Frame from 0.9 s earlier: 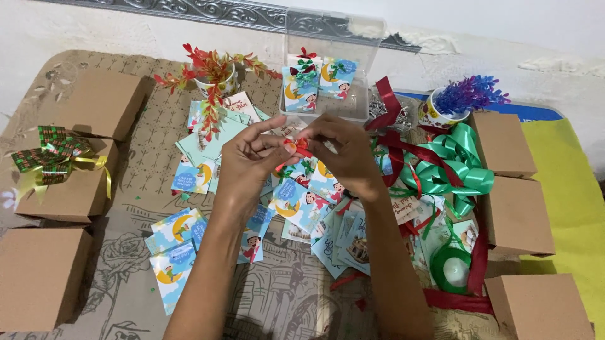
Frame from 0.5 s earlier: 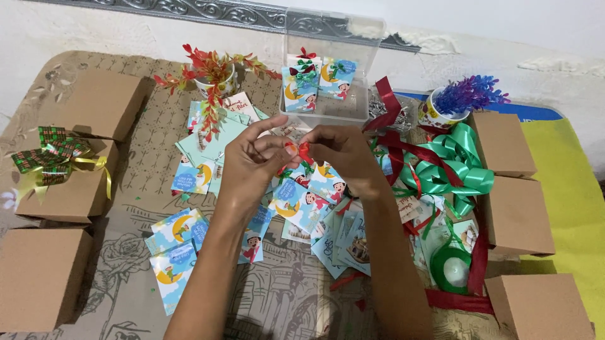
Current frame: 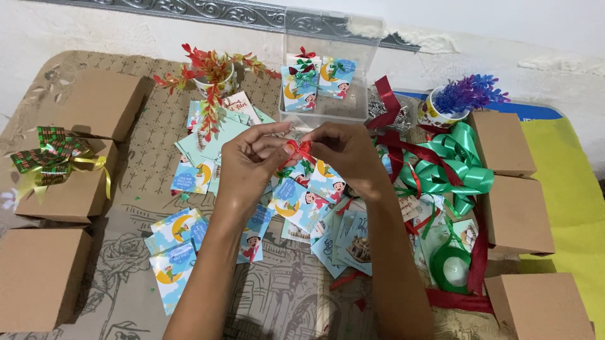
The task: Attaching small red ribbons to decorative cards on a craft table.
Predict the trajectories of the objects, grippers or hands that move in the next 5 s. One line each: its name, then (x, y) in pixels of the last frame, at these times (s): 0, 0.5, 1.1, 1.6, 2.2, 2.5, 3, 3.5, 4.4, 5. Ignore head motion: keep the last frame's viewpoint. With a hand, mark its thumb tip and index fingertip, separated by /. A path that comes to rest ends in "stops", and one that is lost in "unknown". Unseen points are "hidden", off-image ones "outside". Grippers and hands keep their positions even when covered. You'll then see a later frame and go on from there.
small red ribbon bow: (300, 149) (303, 150) (293, 144) (294, 142) (283, 136) (283, 137) (277, 134) (281, 136) (287, 138) (310, 150)
left hand: (294, 150)/(288, 125) (299, 155)/(291, 128) (287, 149)/(283, 126) (286, 146)/(288, 128) (276, 142)/(277, 123) (278, 143)/(267, 117) (270, 140)/(253, 117) (277, 141)/(259, 120) (280, 142)/(255, 110) (302, 152)/(291, 112)
right hand: (312, 145)/(303, 143) (312, 146)/(303, 144) (305, 141)/(298, 133) (306, 140)/(300, 143) (295, 133)/(285, 136) (293, 136)/(286, 146) (286, 138)/(282, 131) (284, 136)/(283, 142) (303, 130)/(297, 126) (321, 132)/(311, 140)

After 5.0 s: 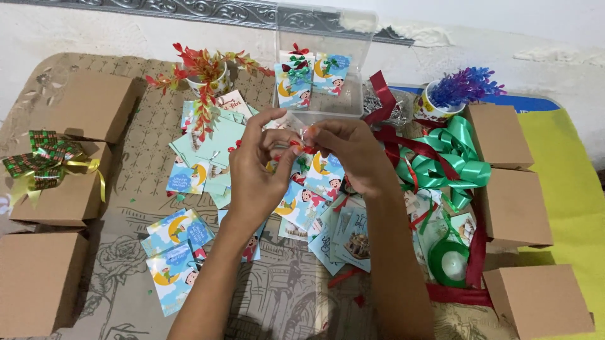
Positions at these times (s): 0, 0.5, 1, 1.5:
left hand: (295, 150)/(283, 110) (299, 160)/(298, 118) (297, 156)/(295, 115) (295, 153)/(288, 113)

